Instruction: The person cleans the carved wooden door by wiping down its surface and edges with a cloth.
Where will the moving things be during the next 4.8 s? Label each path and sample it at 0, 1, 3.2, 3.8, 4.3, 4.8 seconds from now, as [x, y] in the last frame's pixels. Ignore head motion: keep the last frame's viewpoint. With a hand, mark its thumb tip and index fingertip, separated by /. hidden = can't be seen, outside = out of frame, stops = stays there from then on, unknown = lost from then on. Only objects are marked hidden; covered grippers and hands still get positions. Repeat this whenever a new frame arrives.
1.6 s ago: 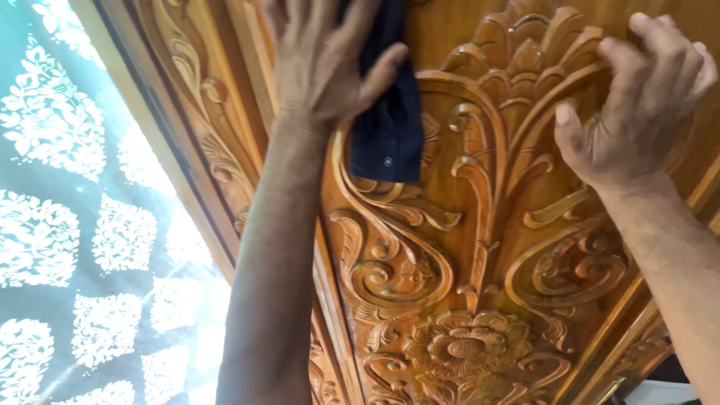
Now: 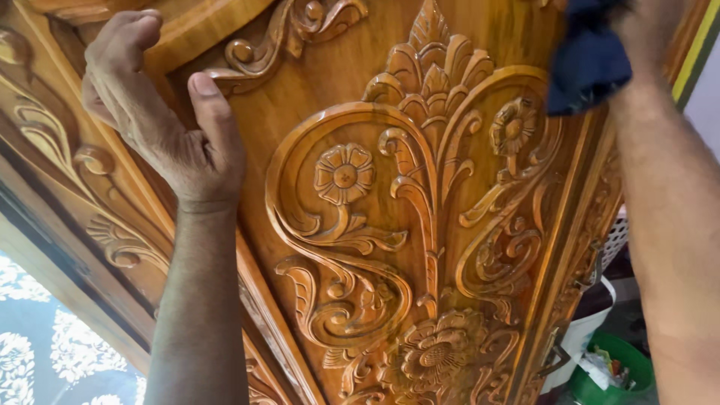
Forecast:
dark navy cloth: [587, 62] [539, 64] [557, 29] [579, 132] [584, 79] [584, 169]
left hand: [202, 70]/[157, 22] [198, 94]/[189, 53] [188, 97]/[185, 74] [203, 100]/[188, 59] [203, 100]/[188, 60] [203, 101]/[197, 74]
right hand: [630, 2]/outside [534, 45]/outside outside [567, 131]/[578, 107] [614, 48]/[619, 31] [595, 185]/[624, 126]

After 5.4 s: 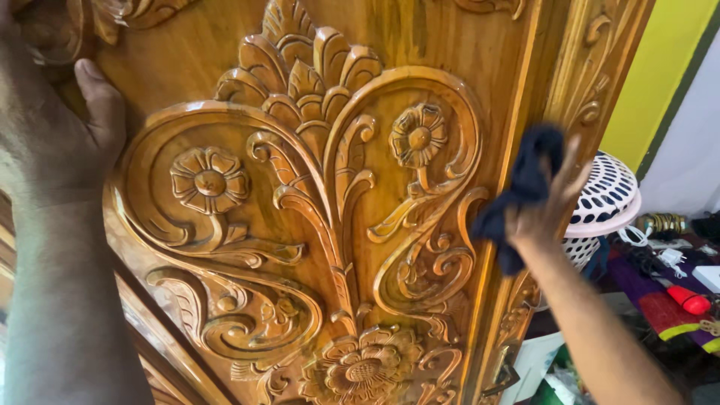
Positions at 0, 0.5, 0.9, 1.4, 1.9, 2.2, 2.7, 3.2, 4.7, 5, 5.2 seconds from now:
dark navy cloth: [521, 191] [566, 53] [570, 67] [544, 196] [555, 152] [593, 50] [554, 202] [520, 268] hidden [421, 40] [330, 29]
left hand: [72, 97]/[15, 31] [67, 84]/[4, 6] [63, 79]/[11, 28] [70, 84]/[43, 45] [80, 95]/[19, 23] [81, 92]/[45, 48] [74, 95]/[92, 95] [76, 90]/[87, 81] [35, 98]/outside [49, 109]/outside [46, 110]/outside
right hand: [504, 202]/[528, 134] outside [604, 37]/outside [518, 193]/[550, 167] [529, 157]/[571, 121] [597, 59]/[627, 4] [528, 214]/[544, 176] [498, 286]/[511, 259] unknown

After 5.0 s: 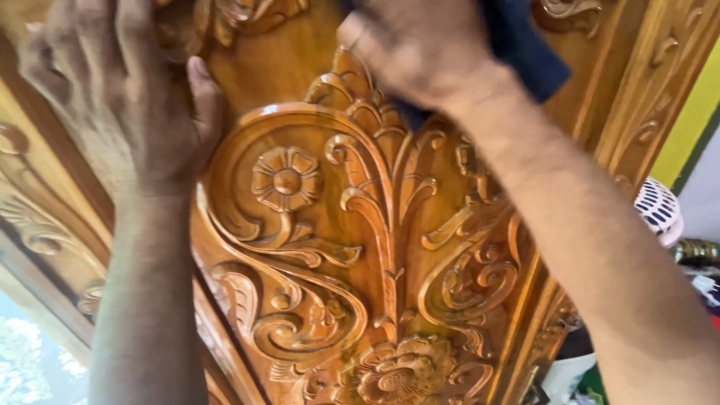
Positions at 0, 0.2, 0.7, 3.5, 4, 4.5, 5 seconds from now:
dark navy cloth: [512, 47] [445, 33] [423, 76] [612, 178] [611, 193] [610, 207] [609, 222]
left hand: [176, 92]/[133, 11] [177, 93]/[128, 5] [287, 116]/[295, 66] [643, 124]/[670, 84] unknown
right hand: [353, 39]/[359, 6] [304, 71]/outside [331, 124]/[335, 37] [664, 160]/[703, 87] [648, 151]/[661, 92] [656, 147]/[665, 91] [673, 153]/[673, 93]

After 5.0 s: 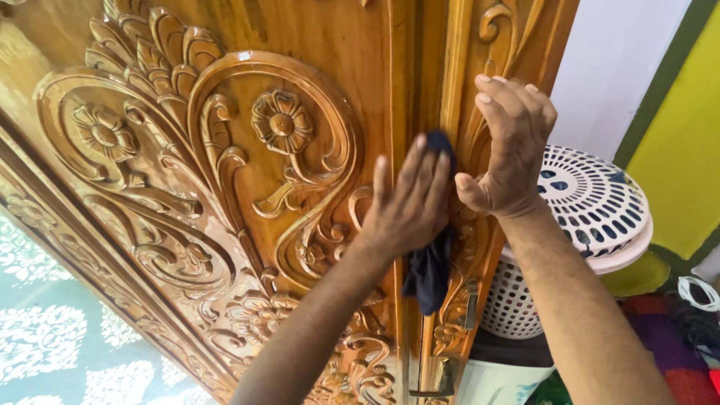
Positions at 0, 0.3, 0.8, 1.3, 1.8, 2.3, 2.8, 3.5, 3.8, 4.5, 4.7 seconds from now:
dark navy cloth: [430, 236] [432, 299] [396, 335] [407, 337] [340, 228] [345, 253] [335, 252] [357, 224] [362, 269] [351, 353] [342, 355]
left hand: [442, 191]/[440, 151] [433, 276]/[438, 251] [387, 335]/[391, 315] [342, 315]/[345, 303] [224, 267]/[208, 254] [235, 268]/[228, 251] [233, 268]/[228, 253] [234, 270]/[230, 256] [235, 272]/[231, 256] [291, 325]/[278, 298] [325, 349]/[326, 317]
right hand: [458, 171]/[480, 96] [452, 163]/[470, 104] [422, 231]/[437, 196] [418, 347]/[415, 327] [322, 239]/[361, 211] [336, 251]/[340, 243] [345, 243]/[336, 233] [374, 195]/[374, 188] [383, 245]/[384, 246] [366, 348]/[367, 328] [365, 346]/[363, 328]

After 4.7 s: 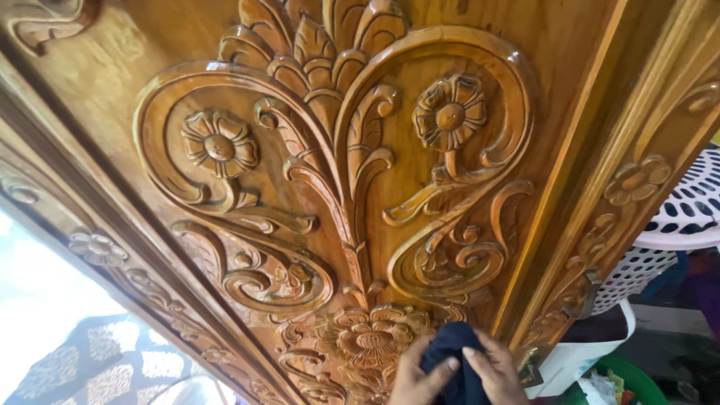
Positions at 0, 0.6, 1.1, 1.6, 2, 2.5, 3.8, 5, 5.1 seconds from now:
dark navy cloth: [456, 362] [388, 269] [445, 286] [486, 286] [489, 227] [467, 291] [521, 341] [512, 363] [529, 350]
left hand: [452, 361]/[440, 324] [419, 268]/[418, 244] [459, 295]/[471, 268] [507, 287]/[520, 264] [508, 222]/[508, 190] [498, 298]/[503, 274] [532, 353]/[540, 342] [441, 336]/[446, 327] [415, 326]/[422, 317]
right hand: [469, 348]/[460, 328] [543, 288]/[584, 265] [548, 277]/[613, 249] [571, 271]/[598, 249] [575, 271]/[598, 249] [575, 273]/[597, 253] [579, 279]/[600, 260] [555, 355]/[533, 334] [568, 347]/[552, 321]

